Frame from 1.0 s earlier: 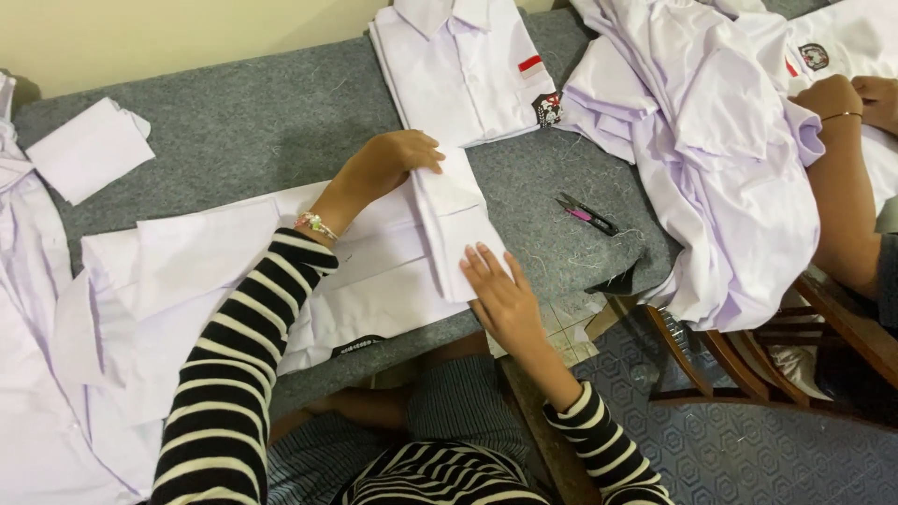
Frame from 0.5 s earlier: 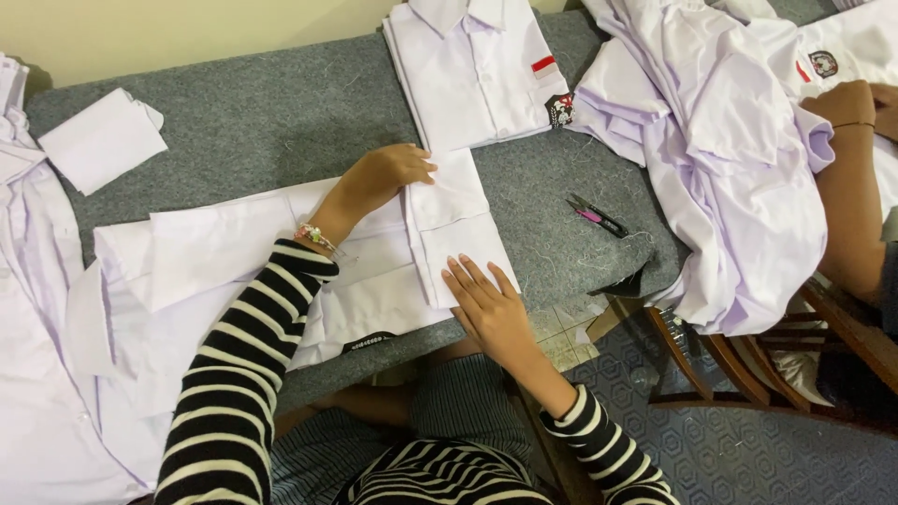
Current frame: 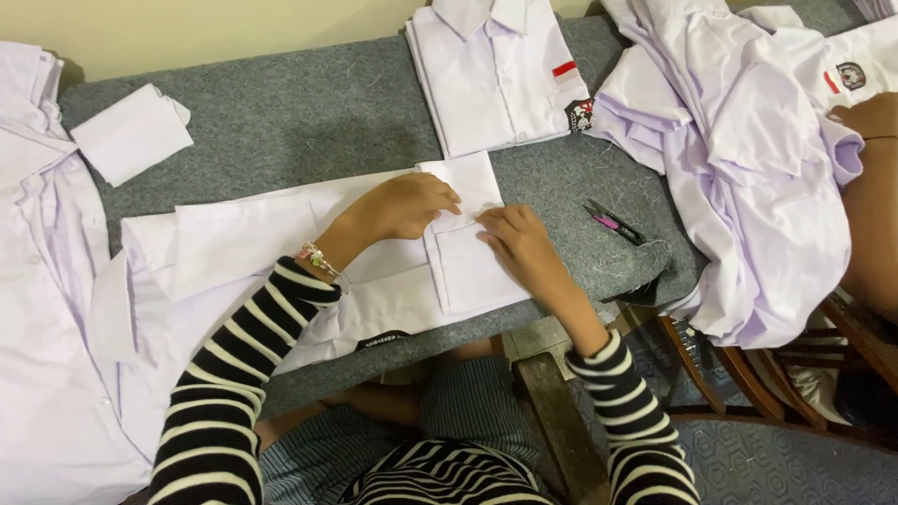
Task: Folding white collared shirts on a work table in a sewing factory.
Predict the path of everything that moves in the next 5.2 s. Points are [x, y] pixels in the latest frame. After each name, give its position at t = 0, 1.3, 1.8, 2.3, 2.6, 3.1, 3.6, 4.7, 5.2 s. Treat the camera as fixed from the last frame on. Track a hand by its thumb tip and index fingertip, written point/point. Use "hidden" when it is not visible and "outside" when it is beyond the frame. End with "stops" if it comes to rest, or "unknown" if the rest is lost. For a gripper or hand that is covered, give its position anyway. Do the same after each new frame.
left hand: [438, 210]/[458, 215] [452, 233]/[454, 217] stops
right hand: [481, 237]/[476, 224] [475, 228]/[473, 219] [469, 244]/[472, 245] [549, 211]/[551, 220] [509, 226]/[506, 220] [451, 351]/[434, 305] [437, 319]/[436, 299] [449, 318]/[447, 314] [562, 246]/[568, 244]

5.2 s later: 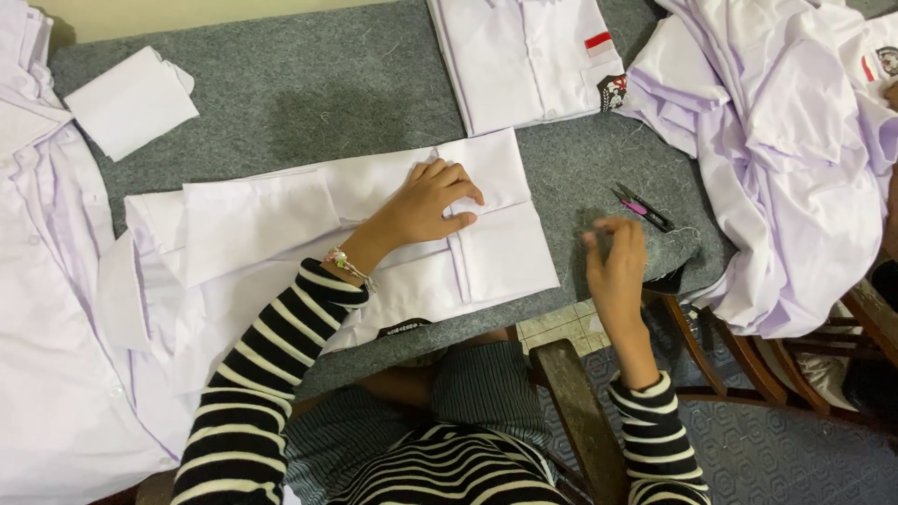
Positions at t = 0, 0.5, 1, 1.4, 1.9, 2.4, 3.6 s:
left hand: [474, 217]/[473, 202] [518, 187]/[520, 155] [509, 196]/[514, 169] [426, 169]/[440, 145] [434, 157]/[441, 142] [430, 155]/[444, 139] [480, 138]/[468, 143]
right hand: [588, 233]/[596, 231] [493, 217]/[506, 183] [490, 219]/[501, 186] [486, 222]/[483, 184] [458, 239]/[450, 202] [456, 240]/[447, 205] [551, 280]/[539, 268]

